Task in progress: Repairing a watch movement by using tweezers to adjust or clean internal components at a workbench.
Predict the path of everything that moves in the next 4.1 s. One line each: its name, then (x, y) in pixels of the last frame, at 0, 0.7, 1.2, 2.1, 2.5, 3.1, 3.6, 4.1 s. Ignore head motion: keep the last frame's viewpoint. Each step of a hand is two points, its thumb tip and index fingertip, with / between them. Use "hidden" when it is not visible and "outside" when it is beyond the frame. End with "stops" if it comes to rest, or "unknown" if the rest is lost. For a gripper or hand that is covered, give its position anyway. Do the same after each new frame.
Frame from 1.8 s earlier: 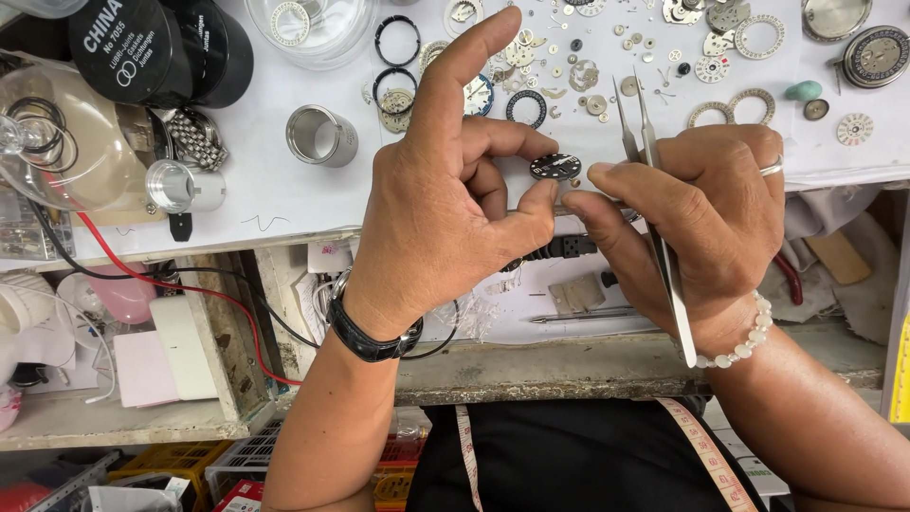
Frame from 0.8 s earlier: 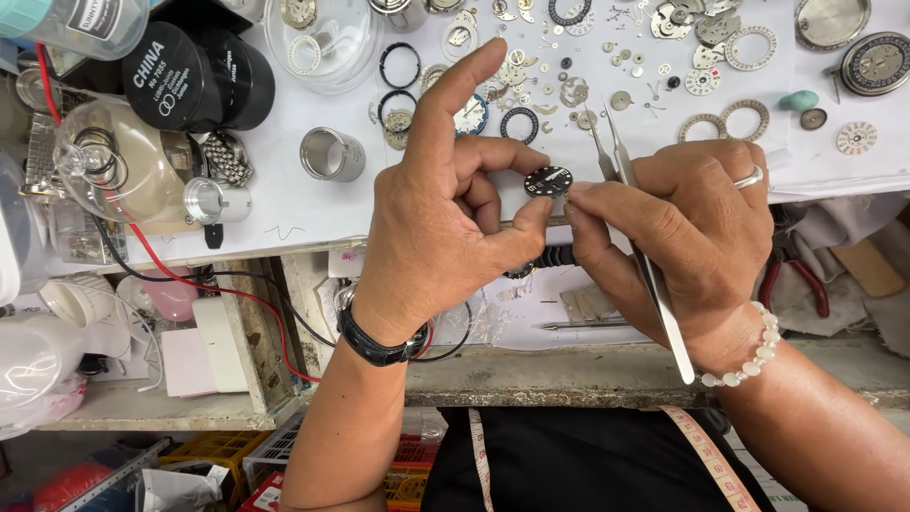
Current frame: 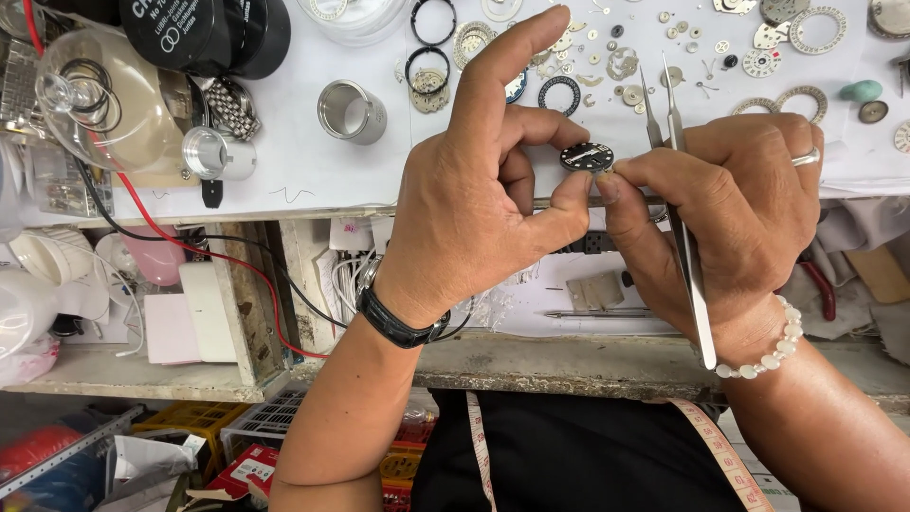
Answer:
watch movement with black dial: (586, 158) (589, 163) (582, 152) (577, 153) (577, 153) (578, 154) (578, 153) (589, 178)
steel tweezers: (681, 220) (702, 256) (675, 291) (665, 282) (666, 283) (664, 281) (684, 283) (699, 254)
left hand: (581, 187)/(550, 29) (577, 196)/(559, 36) (572, 191)/(561, 36) (564, 183)/(570, 48) (560, 185)/(573, 47) (563, 185)/(576, 48) (575, 176)/(569, 58) (596, 203)/(504, 55)
right hand: (614, 173)/(631, 165) (651, 218)/(664, 186) (635, 244)/(638, 228) (632, 232)/(634, 227) (630, 233)/(632, 227) (628, 229)/(631, 226) (650, 242)/(667, 221) (621, 195)/(637, 187)

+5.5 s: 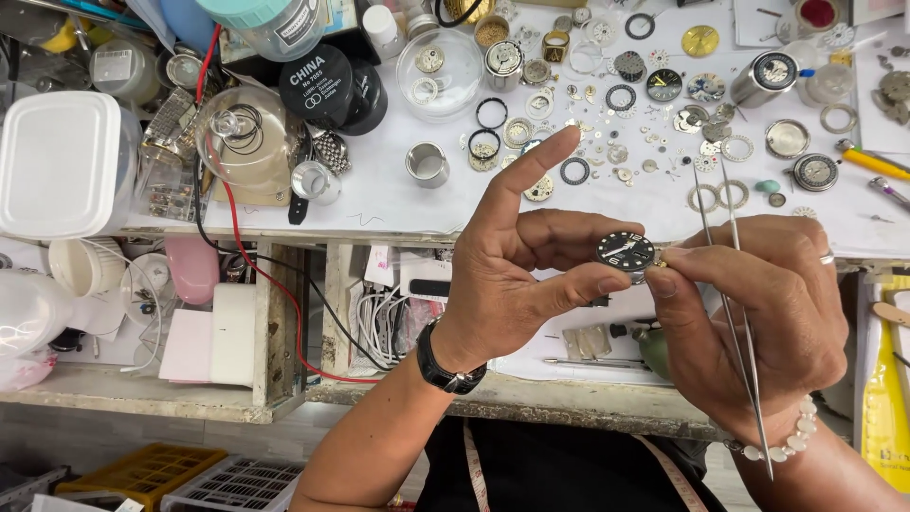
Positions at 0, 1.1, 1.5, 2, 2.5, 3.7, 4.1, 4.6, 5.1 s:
steel tweezers: (741, 320) (751, 312) (752, 313) (744, 306) (747, 300) (763, 309) (763, 319) (765, 318) (768, 330)
left hand: (613, 290)/(567, 137) (623, 289)/(576, 136) (634, 301)/(574, 139) (633, 297)/(574, 140) (628, 283)/(570, 129) (639, 309)/(575, 141) (631, 310)/(579, 137) (619, 302)/(581, 130) (621, 301)/(580, 130)
right hand: (661, 265)/(681, 259) (670, 260)/(687, 257) (678, 265)/(686, 261) (680, 253)/(678, 258) (678, 242)/(680, 254) (691, 259)/(696, 256) (692, 267)/(705, 260) (675, 274)/(700, 253) (675, 270)/(691, 261)

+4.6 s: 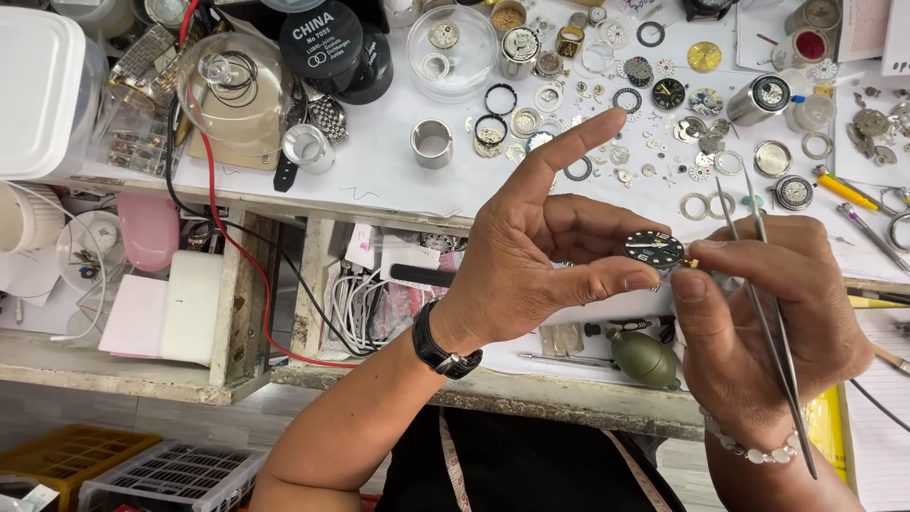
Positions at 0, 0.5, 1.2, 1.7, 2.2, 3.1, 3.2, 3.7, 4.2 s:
watch movement with black dial: (654, 250) (653, 253) (657, 241) (649, 225) (630, 212) (624, 211) (624, 208) (632, 234) (655, 266)
steel tweezers: (771, 316) (772, 327) (770, 315) (763, 316) (744, 309) (732, 305) (733, 303) (749, 309) (780, 326)
left hand: (641, 291)/(612, 120) (642, 290)/(611, 119) (668, 283)/(610, 118) (651, 257)/(612, 160) (594, 225)/(601, 194) (597, 227)/(598, 193) (597, 228)/(599, 194) (625, 268)/(607, 211) (646, 305)/(630, 246)
right hand: (687, 269)/(711, 252) (687, 266)/(704, 258) (687, 252)/(699, 249) (675, 250)/(692, 244) (664, 228)/(684, 231) (651, 226)/(677, 224) (651, 227)/(677, 222) (658, 243)/(674, 236) (678, 282)/(688, 266)

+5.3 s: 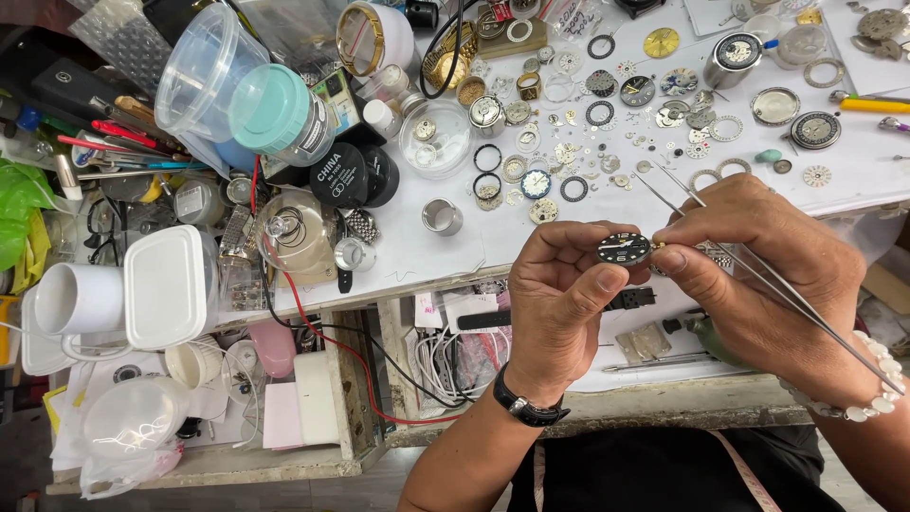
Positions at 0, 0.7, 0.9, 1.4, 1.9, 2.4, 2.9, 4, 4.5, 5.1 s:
watch movement with black dial: (624, 249) (621, 245) (623, 244) (621, 245) (625, 245) (629, 235) (627, 223) (629, 220) stops
steel tweezers: (773, 280) (770, 275) (772, 276) (771, 277) (775, 279) (765, 263) (755, 247) (755, 242) stops
left hand: (617, 275)/(602, 238) (615, 271)/(600, 236) (617, 270)/(601, 234) (615, 269)/(600, 235) (622, 271)/(603, 234) (629, 262)/(601, 226) (624, 250)/(598, 215) (629, 250)/(600, 214) (633, 253)/(602, 213) (630, 243)/(603, 210)
right hand: (658, 255)/(664, 251) (653, 248)/(659, 245) (654, 250)/(661, 244) (652, 251)/(660, 244) (658, 246)/(662, 246) (675, 226)/(667, 235) (669, 213)/(671, 218) (671, 210)/(672, 210) (681, 205)/(686, 207) (672, 204)/(678, 206)

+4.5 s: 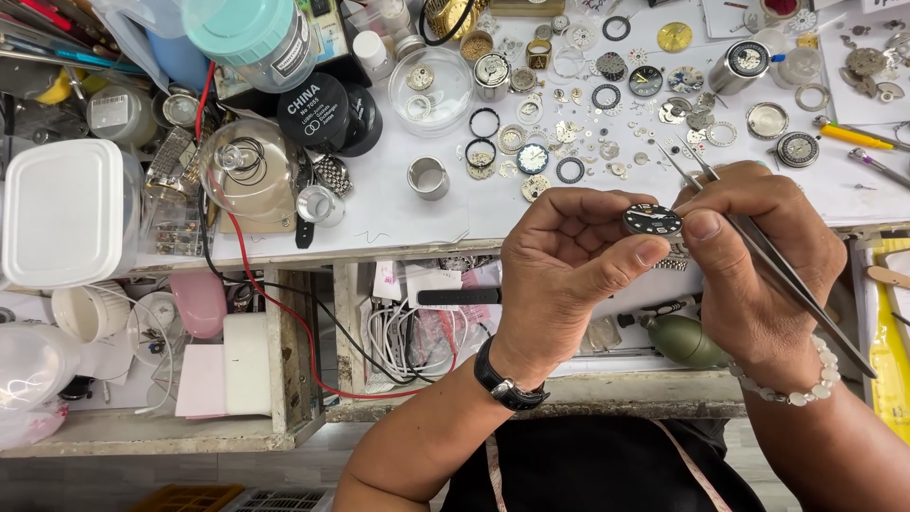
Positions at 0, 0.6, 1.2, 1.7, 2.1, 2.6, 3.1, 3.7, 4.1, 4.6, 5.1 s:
watch movement with black dial: (653, 220) (648, 218) (645, 217) (639, 218) (640, 219) (641, 220) (642, 224) (645, 229) (644, 232) (637, 230) (637, 230)
steel tweezers: (769, 257) (770, 259) (766, 258) (767, 260) (769, 261) (770, 261) (776, 268) (779, 274) (782, 279) (779, 279) (775, 281)
left hand: (651, 256)/(619, 210) (649, 246)/(617, 208) (648, 247)/(600, 174) (641, 247)/(591, 172) (642, 245)/(591, 171) (645, 247)/(592, 171) (647, 252)/(594, 175) (647, 254)/(596, 178) (647, 256)/(597, 180) (640, 255)/(588, 181) (640, 256)/(590, 181)
right hand: (700, 214)/(699, 217) (693, 212)/(693, 214) (689, 211)/(692, 213) (681, 213)/(685, 214) (684, 215)/(683, 214) (688, 212)/(688, 220) (691, 218)/(688, 228) (697, 223)/(689, 234) (698, 225)/(690, 238) (679, 231)/(684, 221) (674, 230)/(684, 222)

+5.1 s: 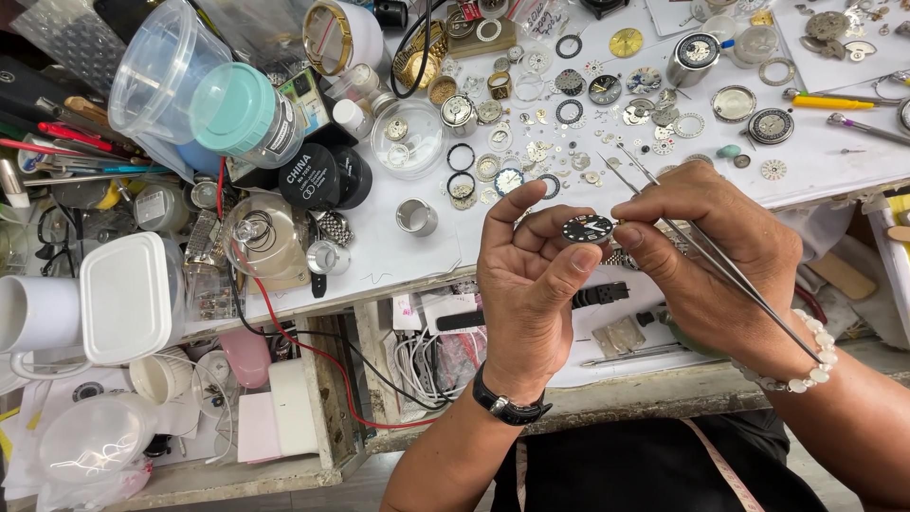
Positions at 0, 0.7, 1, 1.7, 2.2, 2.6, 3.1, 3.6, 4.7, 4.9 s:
watch movement with black dial: (587, 229) (596, 236) (599, 241) (570, 215) (565, 207) (565, 207) (561, 204) (562, 206) (566, 211) (571, 216)
steel tweezers: (718, 257) (723, 256) (716, 261) (647, 244) (661, 235) (665, 265) (646, 275) (641, 273) (654, 233) (638, 227)
left hand: (589, 253)/(542, 190) (602, 264)/(536, 183) (605, 266)/(518, 165) (586, 232)/(490, 160) (586, 218)/(511, 158) (585, 217)/(494, 159) (574, 211)/(508, 153) (570, 210)/(514, 154) (581, 223)/(498, 151) (584, 228)/(500, 142)
right hand: (617, 224)/(625, 215) (630, 231)/(632, 223) (631, 238)/(633, 231) (602, 218)/(602, 210) (623, 234)/(619, 202) (642, 250)/(639, 242) (615, 254)/(614, 246) (608, 254)/(609, 245) (612, 222)/(617, 206) (590, 214)/(598, 209)

